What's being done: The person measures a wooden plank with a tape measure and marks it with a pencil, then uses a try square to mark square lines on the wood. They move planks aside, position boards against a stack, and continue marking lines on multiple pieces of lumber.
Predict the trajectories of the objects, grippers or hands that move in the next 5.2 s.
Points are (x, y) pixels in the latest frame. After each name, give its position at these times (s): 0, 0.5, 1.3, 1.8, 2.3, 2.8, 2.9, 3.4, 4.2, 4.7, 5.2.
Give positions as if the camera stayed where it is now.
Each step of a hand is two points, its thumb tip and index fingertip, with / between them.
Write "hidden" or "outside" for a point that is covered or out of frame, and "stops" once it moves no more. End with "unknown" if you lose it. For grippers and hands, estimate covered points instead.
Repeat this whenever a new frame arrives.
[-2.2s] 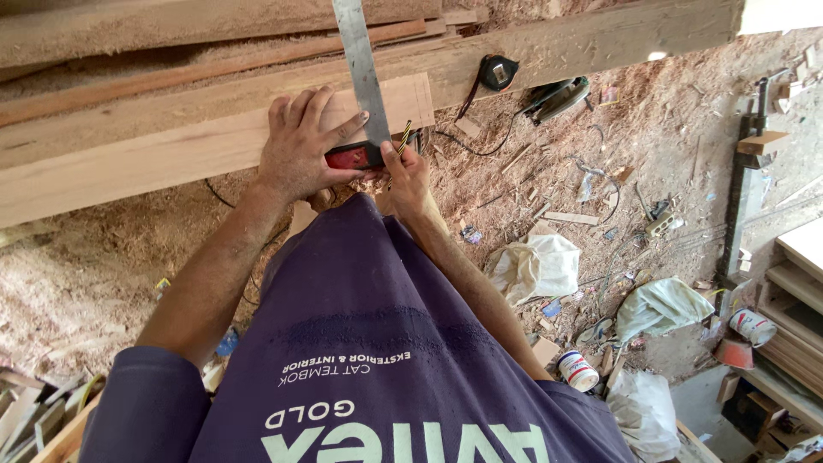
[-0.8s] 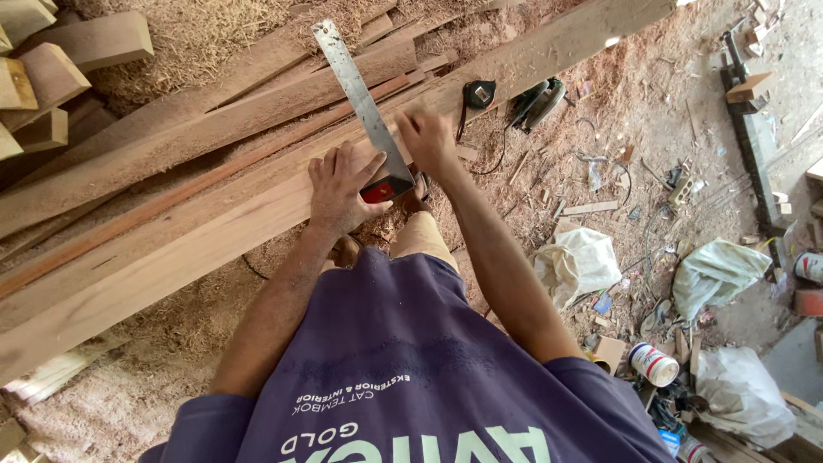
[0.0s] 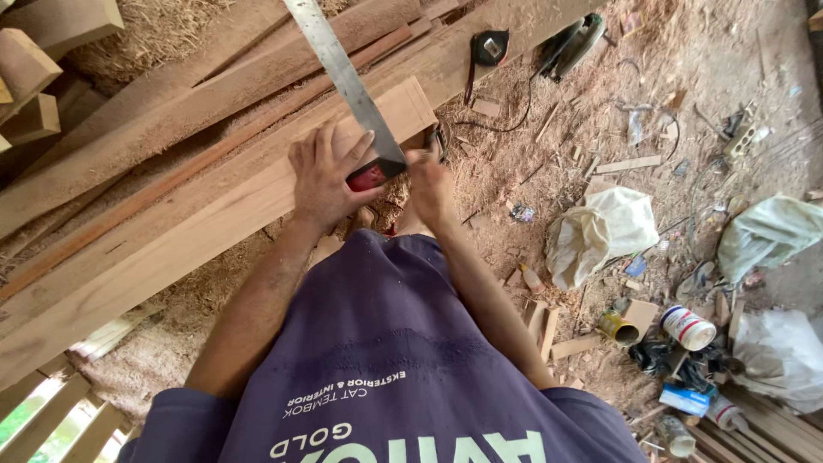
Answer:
steel try square with red and black handle: (360, 103) (357, 117) (362, 120) (363, 119) (359, 108) stops
yellow and black striped pencil: (431, 140) (405, 156) (407, 156) (407, 154) (429, 135) (417, 115) (414, 110) (399, 86) (426, 137) (404, 148) (406, 146)
right hand: (418, 161)/(431, 151) (397, 163)/(388, 178) (396, 155)/(386, 163) (396, 154)/(384, 162) (442, 138)/(431, 157) (411, 138)/(415, 154) (391, 102)/(398, 118) (382, 97)/(394, 112) (419, 142)/(413, 149) (385, 146)/(384, 170) (387, 147)/(383, 163)

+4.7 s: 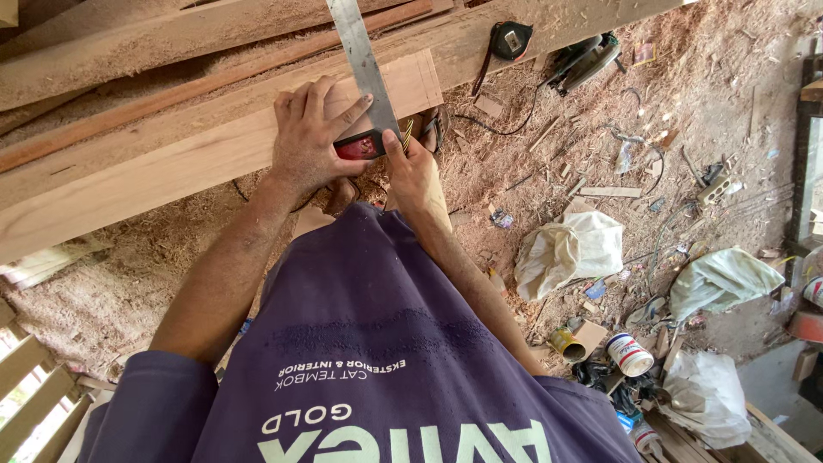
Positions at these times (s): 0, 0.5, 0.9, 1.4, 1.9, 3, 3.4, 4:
steel try square with red and black handle: (368, 80) (368, 77) (366, 76) (367, 76) (374, 72) (369, 75) (354, 63) (185, 180)
yellow and black striped pencil: (408, 136) (409, 134) (409, 133) (410, 132) (430, 88) (424, 108) (484, 141) (404, 79)
left hand: (368, 169)/(367, 101) (370, 170)/(368, 102) (370, 169)/(367, 103) (369, 168)/(365, 102) (371, 170)/(373, 99) (367, 177)/(368, 98) (348, 151)/(337, 117) (224, 240)/(223, 239)
right hand: (388, 130)/(381, 155) (390, 131)/(381, 147) (388, 130)/(380, 143) (389, 133)/(382, 151) (421, 78)/(415, 71) (399, 92)/(406, 100) (472, 141)/(467, 163) (394, 41)/(397, 63)

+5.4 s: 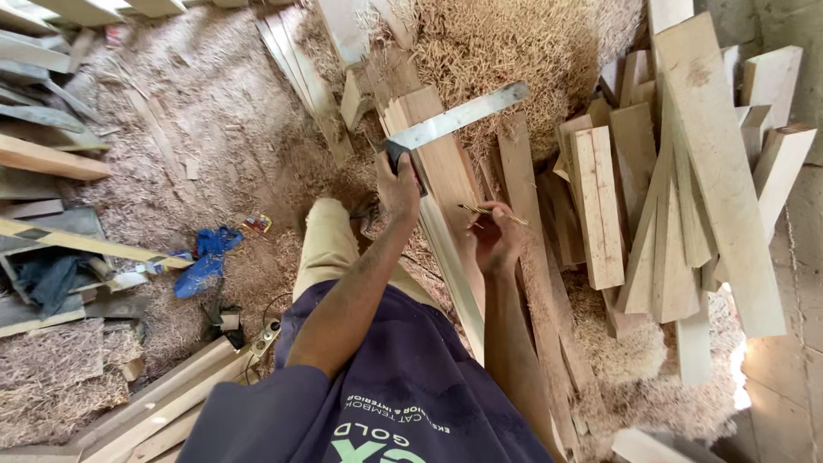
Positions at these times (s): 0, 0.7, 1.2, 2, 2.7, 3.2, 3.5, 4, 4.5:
steel try square with red and black handle: (437, 127) (445, 129) (438, 131) (442, 125) (442, 126) (447, 130) (454, 147) (449, 136) (445, 138)
yellow and black striped pencil: (492, 213) (486, 216) (463, 102) (483, 84) (483, 91) (484, 150) (481, 172) (480, 171) (467, 132)
left hand: (405, 151)/(398, 148) (417, 157)/(409, 157) (417, 150)/(407, 154) (418, 144)/(408, 147) (417, 147)/(405, 150) (420, 156)/(410, 155) (425, 171)/(419, 171) (420, 159)/(414, 163) (422, 157)/(414, 162)
right hand: (498, 209)/(483, 206) (488, 209)/(483, 210) (444, 106)/(442, 117) (455, 80)/(451, 86) (462, 77)/(455, 84) (493, 136)/(483, 137) (490, 161)/(482, 163) (489, 159)/(482, 160) (462, 121)/(457, 127)

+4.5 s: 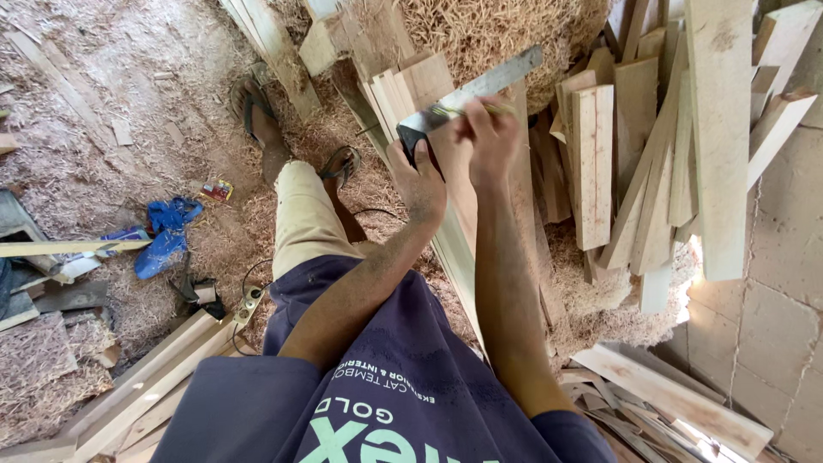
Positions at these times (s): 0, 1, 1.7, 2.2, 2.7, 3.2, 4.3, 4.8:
steel try square with red and black handle: (444, 111) (441, 111) (454, 141) (453, 135) (455, 133) (449, 122) (430, 115) (427, 115)
yellow and black striped pencil: (473, 111) (479, 95) (498, 157) (488, 153) (489, 153) (479, 138) (454, 84) (447, 85)
left hand: (418, 136)/(407, 138) (417, 139)/(408, 138) (424, 171)/(415, 168) (422, 168)/(408, 161) (424, 161)/(411, 155) (417, 142)/(397, 135) (407, 137)/(400, 140) (406, 138)/(399, 139)
right hand: (468, 97)/(461, 104) (460, 79)/(453, 87) (509, 142)/(501, 142) (495, 136)/(480, 140) (500, 134)/(489, 135) (489, 116)/(477, 120) (434, 71)/(427, 75) (435, 72)/(428, 77)

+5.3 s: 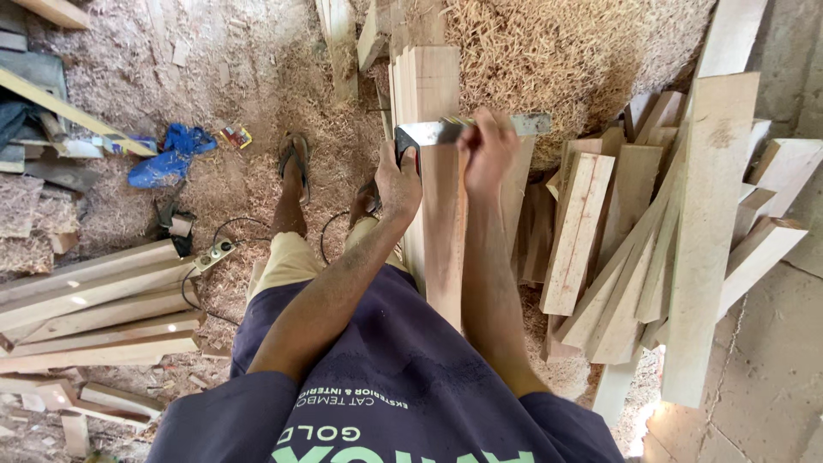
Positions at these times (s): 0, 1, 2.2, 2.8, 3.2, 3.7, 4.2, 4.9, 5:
steel try square with red and black handle: (442, 132) (452, 138) (450, 140) (440, 138) (438, 141) (545, 163) (429, 92) (413, 97) (413, 95)
yellow and black striped pencil: (473, 123) (474, 162) (482, 156) (464, 115) (456, 118) hidden hidden (460, 102) (465, 103)
left hand: (411, 142)/(400, 139) (414, 145)/(404, 147) (413, 151)/(404, 150) (414, 146)/(405, 146) (415, 151)/(406, 150) (530, 214)/(517, 193) (486, 146)/(433, 112) (469, 128)/(418, 96) (469, 126)/(418, 95)
right hand: (477, 99)/(472, 105) (487, 144)/(480, 147) (489, 132)/(477, 135) (455, 97)/(447, 97) (451, 98)/(442, 100) (524, 199)/(511, 202) (477, 118)/(487, 136) (446, 100)/(462, 119) (453, 100)/(466, 122)

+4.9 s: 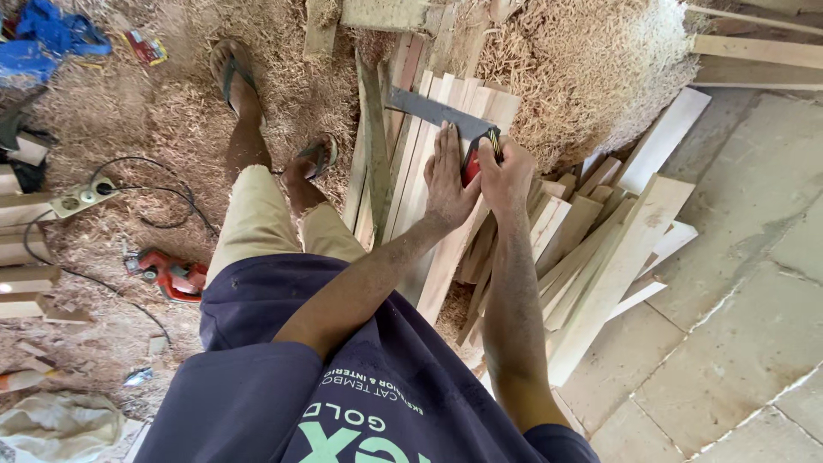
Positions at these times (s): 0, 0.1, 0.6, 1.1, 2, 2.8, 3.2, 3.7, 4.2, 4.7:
steel try square with red and black handle: (447, 118) (448, 116) (448, 116) (448, 113) (434, 105) (433, 106) (446, 114) (446, 116) (452, 122) (454, 127)
yellow and black striped pencil: (495, 143) (497, 144) (502, 143) (454, 62) hidden (413, 79) (461, 104) (459, 113) (477, 130) (493, 145)
left hand: (494, 167)/(451, 118) (495, 167)/(451, 117) (501, 163)/(455, 111) (503, 168)/(444, 103) (512, 170)/(444, 101) (509, 173)/(445, 105) (509, 174)/(443, 106) (508, 177)/(444, 112) stops
right hand: (483, 137)/(490, 158) (487, 138)/(492, 161) (488, 138)/(486, 155) (436, 62)/(437, 71) (415, 84)/(417, 84) (435, 89)/(442, 101) (449, 99)/(464, 117) (453, 112)/(463, 123) (498, 113)/(495, 114) (475, 147)/(482, 157)

